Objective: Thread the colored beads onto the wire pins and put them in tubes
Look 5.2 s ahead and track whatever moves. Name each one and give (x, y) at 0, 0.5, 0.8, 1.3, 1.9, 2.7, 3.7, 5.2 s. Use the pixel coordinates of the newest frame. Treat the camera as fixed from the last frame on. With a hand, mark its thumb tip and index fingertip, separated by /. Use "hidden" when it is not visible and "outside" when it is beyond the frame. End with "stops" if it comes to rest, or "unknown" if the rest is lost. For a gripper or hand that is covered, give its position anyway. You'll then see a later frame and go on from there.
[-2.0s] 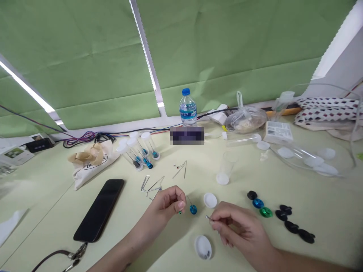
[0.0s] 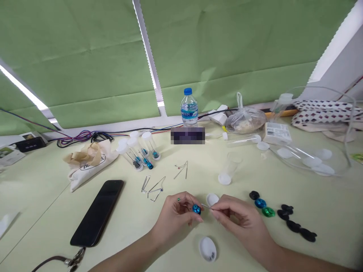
shiny blue bead: (196, 209) (195, 206) (196, 208) (196, 210) (196, 212) (188, 201) (191, 207) (193, 207)
bent wire pin with green tip: (186, 201) (194, 192) (194, 195) (197, 198) (195, 201) (184, 191) (189, 196) (189, 195)
small silver hex key: (208, 208) (207, 211) (207, 213) (207, 214) (208, 217) (202, 204) (205, 211) (207, 213)
left hand: (205, 219)/(201, 210) (201, 214)/(202, 205) (202, 215)/(202, 208) (203, 219)/(203, 213) (202, 217)/(205, 219) (196, 201)/(196, 208) (199, 210)/(199, 214) (201, 214)/(200, 211)
right hand: (213, 211)/(213, 219) (212, 213)/(212, 222) (212, 214)/(212, 225) (213, 214)/(211, 223) (212, 219)/(210, 227) (221, 221)/(207, 209) (222, 221)/(210, 218) (231, 230)/(212, 221)

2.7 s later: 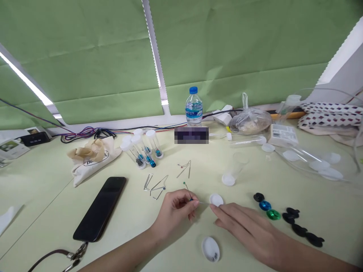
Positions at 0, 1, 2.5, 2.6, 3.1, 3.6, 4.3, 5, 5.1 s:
shiny blue bead: (192, 200) (194, 206) (197, 207) (197, 207) (197, 209) (194, 206) (198, 214) (198, 214) (195, 209)
bent wire pin with green tip: (188, 190) (192, 195) (193, 194) (193, 195) (191, 200) (189, 195) (191, 203) (192, 204) (189, 198)
small silver hex key: (206, 204) (209, 211) (211, 213) (211, 213) (213, 213) (208, 211) (212, 220) (213, 220) (212, 216)
left hand: (200, 201)/(199, 208) (203, 210)/(203, 213) (205, 213)/(204, 211) (204, 214)/(203, 211) (205, 216)/(206, 214) (204, 210)/(203, 213) (208, 219)/(207, 222) (208, 218)/(208, 223) (206, 212)/(204, 217)
right hand: (226, 221)/(211, 209) (226, 222)/(214, 218) (236, 231)/(216, 222) (235, 232)/(218, 220) (221, 218)/(221, 228) (223, 217)/(211, 209) (227, 226)/(213, 227) (217, 225)/(211, 227) (219, 230)/(209, 216)

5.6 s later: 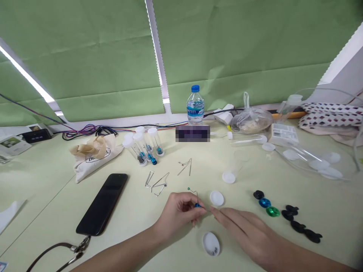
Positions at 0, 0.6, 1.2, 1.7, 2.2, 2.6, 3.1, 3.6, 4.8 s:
left hand: (207, 210)/(205, 212) (206, 210)/(205, 213) (209, 214)/(205, 215) (208, 213)/(206, 216) (208, 210)/(204, 212) (208, 212)/(206, 215) (209, 216)/(206, 214) (210, 220)/(206, 215) (207, 207)/(203, 210)
right hand: (236, 226)/(211, 214) (221, 212)/(212, 211) (224, 220)/(214, 224) (215, 216)/(214, 225) (232, 224)/(214, 214) (223, 216)/(213, 215) (233, 227)/(215, 218) (216, 219)/(214, 229) (230, 223)/(214, 213)

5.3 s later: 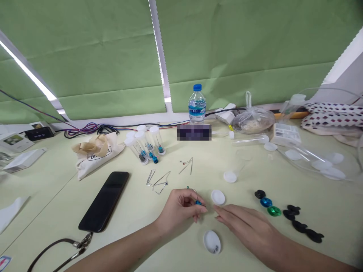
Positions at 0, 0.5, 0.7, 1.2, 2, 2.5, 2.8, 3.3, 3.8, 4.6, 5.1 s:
right hand: (227, 221)/(215, 210) (223, 211)/(219, 221) (219, 206)/(215, 212) (229, 215)/(218, 213) (223, 212)/(217, 215) (221, 213)/(215, 215) (219, 212)/(214, 208) (224, 217)/(213, 209) (226, 214)/(214, 214) (237, 224)/(219, 215) (229, 215)/(217, 216)

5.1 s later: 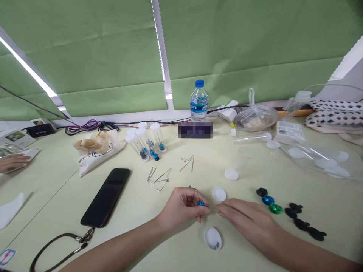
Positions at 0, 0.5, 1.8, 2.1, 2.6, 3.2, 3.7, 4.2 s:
shiny blue bead: (201, 203) (200, 204) (203, 205) (198, 191) (194, 183) (193, 183) (196, 188) (198, 188)
bent wire pin with green tip: (196, 193) (196, 194) (203, 193) (195, 178) (190, 168) (188, 170) (188, 177) (184, 182)
small silver hex key: (214, 209) (214, 211) (218, 207) (221, 203) (227, 223) (227, 233) (224, 234) (224, 230)
left hand: (212, 211)/(208, 208) (212, 211)/(208, 211) (211, 214)/(208, 207) (206, 199)/(204, 192) (195, 181)/(199, 177) (194, 180)/(200, 177) (199, 187)/(198, 186) (201, 192)/(197, 187)
right hand: (231, 213)/(218, 213) (217, 207)/(223, 227) (225, 205)/(223, 213) (229, 201)/(220, 201) (225, 211)/(214, 214) (217, 217)/(212, 220) (219, 220)/(214, 220) (234, 202)/(229, 206)

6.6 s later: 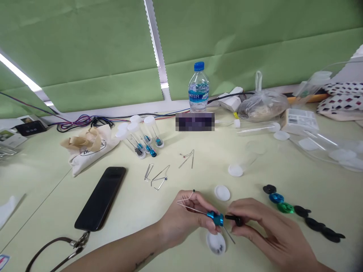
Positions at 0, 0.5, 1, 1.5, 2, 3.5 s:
black plastic knob piece: (236, 220) (233, 225) (233, 226) (233, 226) (232, 223) (232, 228)
left hand: (218, 231)/(212, 213) (221, 238)/(213, 217) (222, 238)/(212, 217) (223, 238)/(212, 216) (223, 241)/(214, 217) (219, 240)/(210, 217)
right hand: (236, 223)/(231, 216) (237, 231)/(234, 228) (239, 231)/(233, 230) (238, 232)/(231, 228) (233, 230)/(228, 225) (234, 230)/(228, 228)

